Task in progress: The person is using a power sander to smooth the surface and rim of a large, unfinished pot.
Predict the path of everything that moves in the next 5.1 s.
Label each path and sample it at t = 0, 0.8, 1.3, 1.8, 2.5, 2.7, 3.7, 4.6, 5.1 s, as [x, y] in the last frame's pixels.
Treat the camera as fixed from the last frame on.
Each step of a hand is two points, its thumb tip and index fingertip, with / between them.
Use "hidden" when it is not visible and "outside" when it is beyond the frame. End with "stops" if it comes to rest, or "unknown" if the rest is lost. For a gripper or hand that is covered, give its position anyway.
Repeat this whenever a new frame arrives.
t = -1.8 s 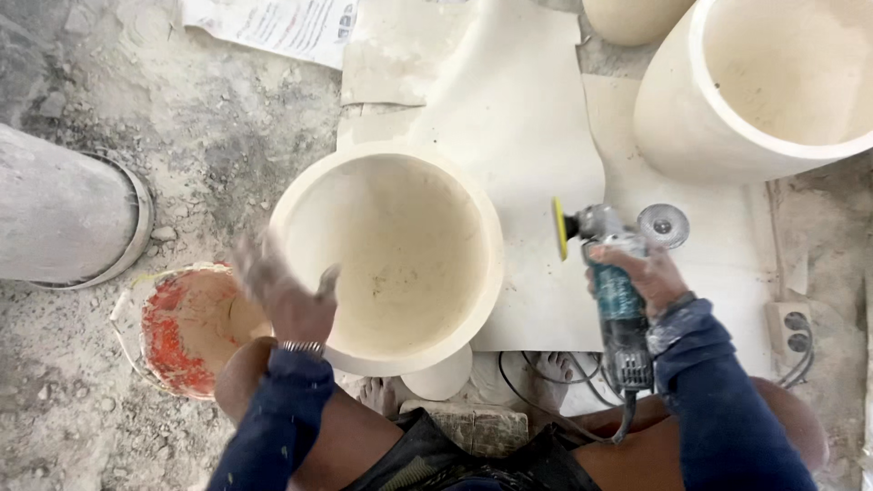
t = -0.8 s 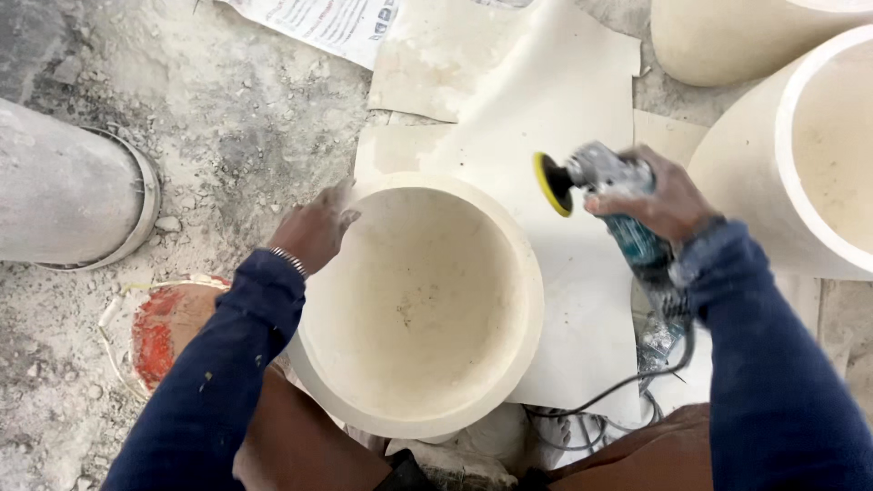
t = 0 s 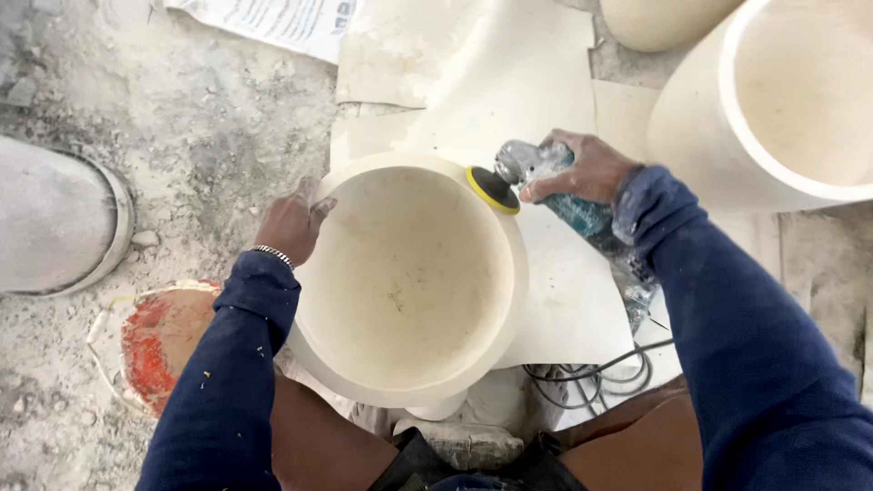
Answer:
large cream unfinished pot: [401, 280] [393, 288] [374, 298] [395, 295] [395, 288] [392, 288] [386, 293] [374, 273] [393, 283]
teal power sander with yellow pad: [573, 202] [603, 381] [650, 288] [612, 211] [535, 168] [573, 215] [617, 375] [615, 298] [572, 169]
left hand: [327, 202]/[310, 180] [306, 253]/[288, 249] [447, 203]/[459, 182] [365, 187]/[367, 159] [329, 212]/[316, 189] [325, 217]/[301, 209] [341, 265]/[303, 208] [348, 169]/[366, 144] [302, 227]/[272, 240]
right hand: [531, 192]/[537, 154] [569, 345]/[593, 311] [615, 254]/[643, 233] [584, 186]/[596, 160] [496, 161]/[494, 128] [530, 199]/[534, 164] [569, 346]/[587, 323] [584, 242]/[605, 227] [528, 172]/[533, 128]

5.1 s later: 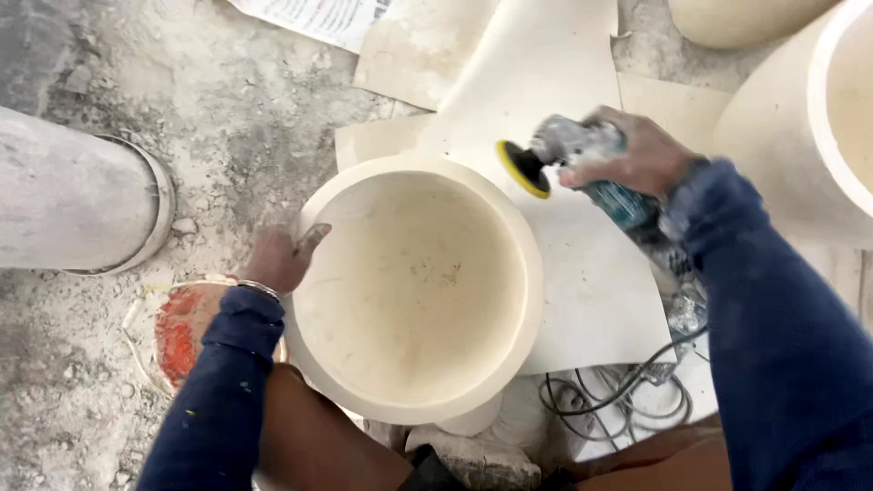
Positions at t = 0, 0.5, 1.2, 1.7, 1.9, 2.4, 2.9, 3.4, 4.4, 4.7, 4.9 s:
large cream unfinished pot: [415, 289] [410, 286] [407, 254] [397, 247] [385, 265] [394, 282] [384, 273] [372, 266] [385, 302] stops
teal power sander with yellow pad: [614, 191] [575, 184] [612, 376] [588, 443] [620, 357] [571, 225] [593, 317] [575, 377] [663, 427] [635, 422] [617, 415]
left hand: [325, 229]/[296, 239] [321, 227]/[293, 245] [324, 210]/[302, 215] [309, 235]/[284, 236] [308, 278]/[274, 257] [360, 185]/[336, 159] [313, 204]/[286, 214] [274, 242]/[256, 253] [452, 303]/[519, 301] [436, 390]/[492, 393] [413, 483]/[454, 480]
right hand: [562, 192]/[572, 141] [523, 183]/[535, 129] [577, 339]/[613, 299] [547, 400]/[597, 365] [582, 322]/[625, 284] [514, 213]/[538, 174] [546, 292]/[568, 246] [534, 346]/[563, 298] [662, 390]/[698, 376] [613, 376]/[656, 363] [593, 373]/[630, 349]

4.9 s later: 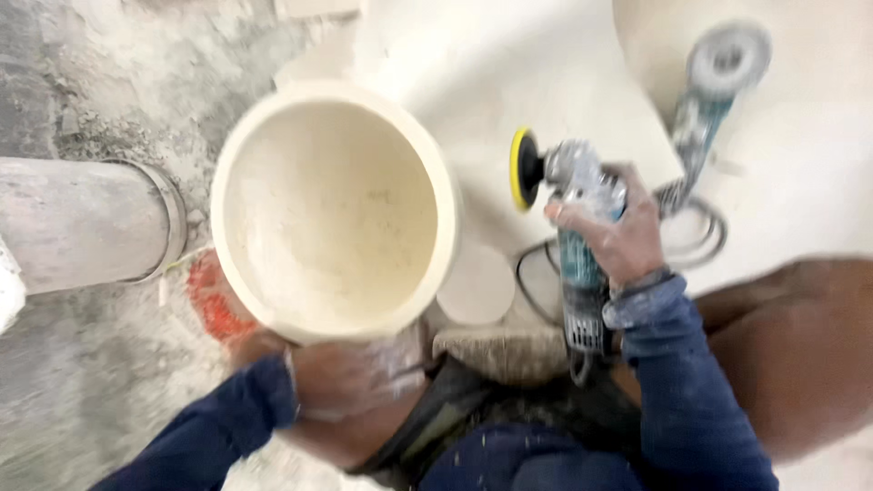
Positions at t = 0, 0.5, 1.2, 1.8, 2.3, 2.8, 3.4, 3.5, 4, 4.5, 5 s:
large cream unfinished pot: [336, 213] [361, 228] [364, 216] [354, 194] [346, 199] [351, 206] [357, 200] [352, 197] [347, 195] [353, 211] [364, 224]
teal power sander with yellow pad: [582, 243] [452, 47] [476, 76] [512, 119] [562, 189] [447, 50] [508, 109] [516, 113] [550, 176] [579, 253] [514, 101]
left hand: [395, 359]/[433, 348] [313, 128]/[288, 100] [293, 120]/[265, 131] [241, 167]/[230, 189] [246, 211]/[218, 223] [285, 103]/[243, 82] [247, 145]/[226, 157] [242, 158]/[225, 176] [237, 203]/[222, 221] [266, 253]/[246, 266] [342, 108]/[325, 82]
right hand: [542, 206]/[586, 170] [380, 66]/[398, 6] [409, 90]/[430, 35] [442, 117]/[455, 55] [496, 176]/[523, 119] [378, 59]/[402, 11] [441, 101]/[457, 49] [449, 102]/[464, 53] [484, 167]/[502, 108] [509, 240]/[533, 179] [442, 108]/[456, 49]

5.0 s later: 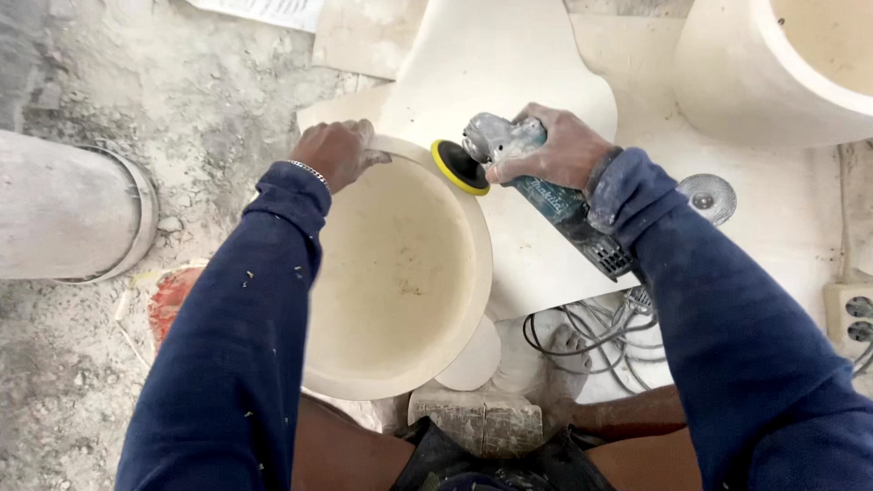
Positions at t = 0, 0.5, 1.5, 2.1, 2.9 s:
large cream unfinished pot: [368, 266] [372, 251] [358, 226] [358, 243] [358, 243]
teal power sander with yellow pad: [550, 194] [572, 220] [557, 324] [612, 269] [581, 297]
left hand: [380, 158]/[366, 130] [340, 150]/[314, 145] [255, 207]/[231, 221] [523, 397]/[519, 347] [590, 406]/[553, 332]
right hand: [489, 186]/[504, 138] [517, 204]/[537, 159] [505, 315]/[538, 263] [621, 276]/[618, 230] [586, 276]/[575, 271]

